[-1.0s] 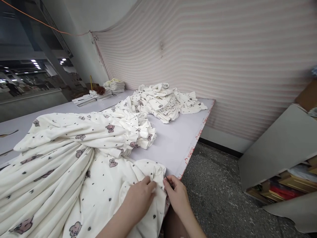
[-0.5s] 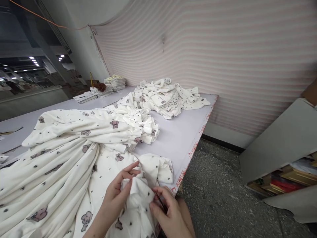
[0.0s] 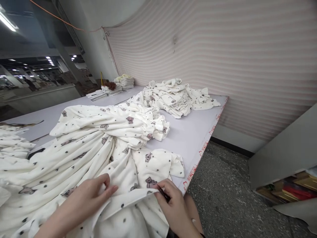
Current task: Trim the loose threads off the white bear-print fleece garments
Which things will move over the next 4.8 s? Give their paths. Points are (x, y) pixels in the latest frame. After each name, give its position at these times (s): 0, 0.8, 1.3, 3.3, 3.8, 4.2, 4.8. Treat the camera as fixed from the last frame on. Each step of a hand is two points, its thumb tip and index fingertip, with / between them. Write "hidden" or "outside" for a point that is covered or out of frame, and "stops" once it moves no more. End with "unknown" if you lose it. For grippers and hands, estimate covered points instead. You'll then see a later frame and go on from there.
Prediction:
black thread snips: (163, 194) (160, 229) (156, 212) (173, 168) (180, 177) (177, 178) (155, 179)
white bear-print fleece garment: (126, 208) outside (116, 227) (109, 190) hidden hidden hidden
white bear-print fleece garment: (158, 167) (158, 167) (158, 167) (153, 171) (152, 169) (143, 177) (142, 172)
left hand: (116, 183)/(104, 194) (136, 226)/(147, 221) (144, 211)/(147, 216) (112, 156)/(117, 156) (143, 172)/(140, 177) (127, 184)/(124, 182) (141, 167)/(139, 173)
right hand: (157, 193)/(154, 192) (146, 221)/(148, 225) (148, 208)/(147, 209) (167, 164)/(167, 165) (175, 178)/(177, 168) (170, 174)/(168, 176) (149, 177)/(149, 171)

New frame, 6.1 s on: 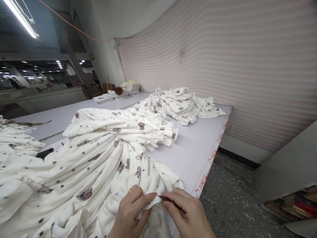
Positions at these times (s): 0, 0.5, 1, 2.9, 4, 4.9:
black thread snips: (169, 201) (174, 202) (171, 200) (180, 173) (174, 162) (169, 181)
white bear-print fleece garment: hidden hidden hidden (158, 178) (148, 173) (142, 168)
left hand: (146, 201)/(156, 195) (152, 201)/(156, 201) (154, 195)/(155, 202) unknown
right hand: (167, 203)/(160, 196) (167, 203)/(161, 193) (167, 198)/(164, 193) (177, 175)/(176, 176) (166, 164)/(166, 164) (161, 181)/(157, 175)

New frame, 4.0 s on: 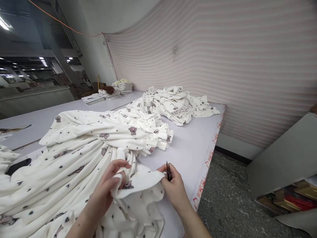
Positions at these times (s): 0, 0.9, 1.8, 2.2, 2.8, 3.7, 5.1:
black thread snips: (169, 173) (163, 198) (156, 193) (157, 194) (156, 188) (154, 191) (82, 197)
white bear-print fleece garment: (139, 190) (131, 183) (128, 181) (128, 181) (129, 180) (131, 178) outside
bunch of white bear-print fleece garments: (119, 132) (119, 132) (119, 132) (119, 132) (119, 132) (119, 132) (117, 147)
left hand: (121, 176)/(127, 168) (141, 192)/(143, 196) (146, 196)/(147, 192) (142, 187)/(145, 190) (145, 188)/(146, 182) (144, 182)/(145, 192) outside
right hand: (160, 175)/(160, 175) (154, 199)/(150, 192) (148, 194)/(146, 195) (146, 194)/(146, 191) (148, 185)/(149, 187) (153, 190)/(149, 180) (84, 201)/(69, 193)

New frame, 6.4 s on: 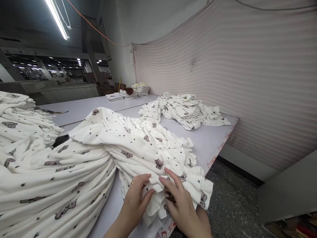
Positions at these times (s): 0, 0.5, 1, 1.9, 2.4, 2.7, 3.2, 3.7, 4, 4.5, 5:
black thread snips: (169, 196) (168, 212) (173, 209) (165, 204) (157, 199) (156, 205) (160, 202) (174, 192) (175, 184) (176, 203) (188, 197)
white bear-print fleece garment: (154, 188) (147, 192) (150, 190) (146, 191) (140, 195) (140, 197) (141, 195) (133, 203) hidden hidden hidden
left hand: (150, 189)/(151, 182) (145, 203)/(150, 207) (143, 203)/(146, 207) (150, 199)/(147, 204) (146, 203)/(146, 193) (145, 198)/(146, 197) (144, 197)/(147, 201) (127, 181)/(131, 185) (154, 201)/(160, 192) (153, 187)/(154, 191) (151, 211)/(160, 204)
right hand: (168, 193)/(160, 180) (160, 210)/(154, 195) (166, 212)/(163, 200) (157, 204)/(158, 187) (149, 191)/(146, 199) (146, 205)/(146, 191) (149, 202)/(149, 198) (165, 186)/(164, 182) (170, 180)/(168, 185) (171, 202)/(166, 194) (177, 190)/(176, 193)

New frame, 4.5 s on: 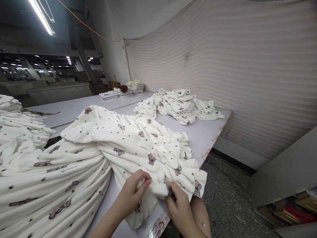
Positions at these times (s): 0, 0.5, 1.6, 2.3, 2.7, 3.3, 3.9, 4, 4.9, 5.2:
black thread snips: (171, 194) (182, 187) (170, 201) (155, 193) (152, 198) (157, 179) (156, 177) (154, 179) (144, 188) (146, 195)
white bear-print fleece garment: (156, 185) (155, 187) (152, 189) (138, 186) (134, 186) (93, 183) hidden hidden hidden hidden
white bear-print fleece garment: hidden hidden hidden hidden hidden (140, 178) (132, 173) (133, 175) (126, 172) (126, 174)
left hand: (148, 180)/(149, 184) (146, 203)/(154, 195) (149, 198)/(151, 197) (141, 193)/(142, 199) (141, 194)/(142, 198) (72, 197)/(72, 201) (126, 186)/(127, 187) (126, 187)/(124, 192) (122, 194)/(130, 188) (125, 192)/(128, 192)
right hand: (166, 193)/(161, 186) (171, 182)/(171, 185) (164, 198)/(160, 193) (147, 192)/(147, 197) (143, 199)/(139, 198) (155, 179)/(154, 181) (151, 175)/(150, 177) (150, 176)/(149, 178) (140, 187)/(137, 183) (136, 190)/(138, 183)

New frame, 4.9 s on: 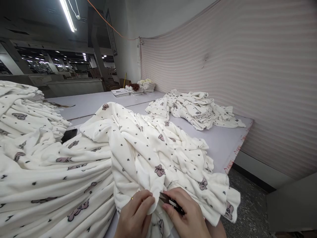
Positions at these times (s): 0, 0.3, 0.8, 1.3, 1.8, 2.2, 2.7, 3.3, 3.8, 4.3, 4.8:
black thread snips: (171, 202) (176, 214) (166, 202) (165, 207) (166, 207) (169, 215) (166, 234) (177, 191) (183, 218) (178, 235) (169, 237)
white bear-print fleece garment: (149, 180) (149, 182) (144, 184) (145, 183) (145, 182) (143, 188) (142, 196) (104, 194) hidden hidden hidden
white bear-print fleece garment: hidden hidden hidden hidden hidden hidden hidden (161, 194) (160, 204) (156, 213) (154, 210)
left hand: (145, 205)/(155, 201) (150, 204)/(153, 205) (152, 205)/(154, 202) unknown
right hand: (167, 201)/(162, 195) (164, 205)/(164, 196) (159, 198)/(157, 203) (158, 207)/(154, 196) (159, 203)/(153, 200) (161, 221)/(157, 211) outside/(159, 218) (173, 189)/(170, 191) (174, 212)/(172, 217) (171, 233)/(166, 228) outside/(160, 224)

